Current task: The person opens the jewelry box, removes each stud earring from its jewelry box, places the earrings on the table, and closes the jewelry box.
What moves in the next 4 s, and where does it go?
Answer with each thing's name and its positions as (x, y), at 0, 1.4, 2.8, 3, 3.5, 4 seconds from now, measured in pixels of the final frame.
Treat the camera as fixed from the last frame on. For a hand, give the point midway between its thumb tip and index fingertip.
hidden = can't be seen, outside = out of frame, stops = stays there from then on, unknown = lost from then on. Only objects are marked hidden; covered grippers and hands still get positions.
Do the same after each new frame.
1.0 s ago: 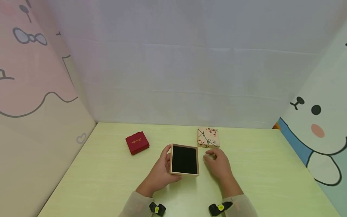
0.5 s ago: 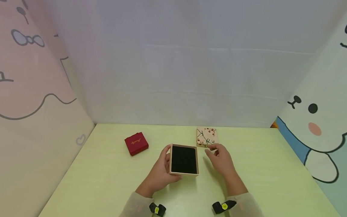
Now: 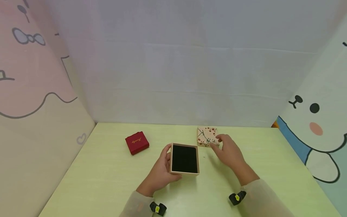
cream floral box lid: (208, 136) (207, 135) (207, 135) (204, 135) (206, 131) (201, 140)
right hand: (213, 141) (207, 135) (208, 136) (206, 135) (206, 133) (201, 142)

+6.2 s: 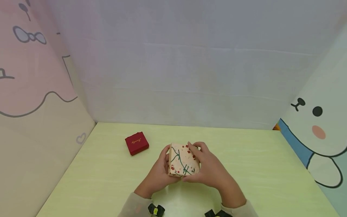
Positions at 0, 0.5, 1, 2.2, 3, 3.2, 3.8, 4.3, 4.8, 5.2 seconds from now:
cream floral box lid: (184, 160) (183, 160) (184, 159) (183, 159) (185, 159) (188, 158) (201, 146) (205, 139) (207, 141) (208, 141)
left hand: (176, 158) (176, 159) (175, 159) (174, 158) (175, 159) (179, 157) (193, 145) (198, 140) stops
right hand: (184, 160) (184, 161) (185, 162) (186, 160) (188, 159) (191, 158) (204, 146) (208, 140) stops

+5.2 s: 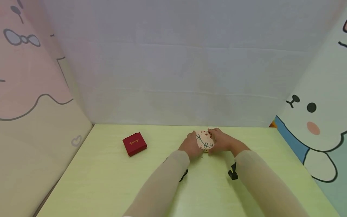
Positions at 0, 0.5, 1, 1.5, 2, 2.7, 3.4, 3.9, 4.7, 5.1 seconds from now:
red box lid with gold lettering: (134, 143) (134, 143) (134, 143) (134, 143) (134, 143) (134, 143) (135, 143) (135, 143) (149, 144) (158, 148)
left hand: (198, 139) (201, 140) (186, 142) (161, 148) (129, 143) (127, 147) (129, 144) (130, 146) (145, 145) (152, 148)
right hand: (207, 140) (206, 140) (205, 137) (175, 145) (150, 147) (141, 149) (139, 149) (139, 149) (149, 144) (158, 148)

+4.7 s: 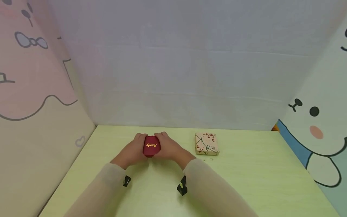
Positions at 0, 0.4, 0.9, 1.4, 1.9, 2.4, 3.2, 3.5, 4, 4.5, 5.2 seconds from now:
red box lid with gold lettering: (152, 145) (160, 150) (169, 155) (178, 160) (178, 162) (179, 163) stops
left hand: (147, 146) (155, 150) (163, 155) (171, 160) (170, 160) (172, 162) stops
right hand: (152, 146) (160, 150) (169, 155) (177, 160) (176, 162) stops

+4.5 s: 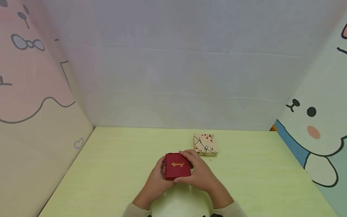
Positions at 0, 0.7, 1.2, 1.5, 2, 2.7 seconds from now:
red box lid with gold lettering: (178, 165) (178, 165) (178, 165) (179, 163) (182, 161) (183, 159)
right hand: (175, 165) (175, 165) (175, 165) (176, 164) (179, 161) (181, 159)

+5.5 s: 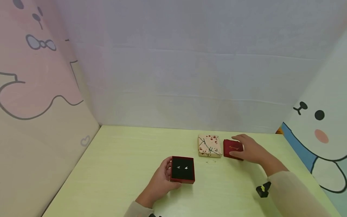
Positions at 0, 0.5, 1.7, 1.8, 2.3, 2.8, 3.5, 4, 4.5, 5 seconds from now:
right hand: (229, 146) (217, 147) (189, 159) (187, 160) (185, 163) (184, 165) (183, 167) stops

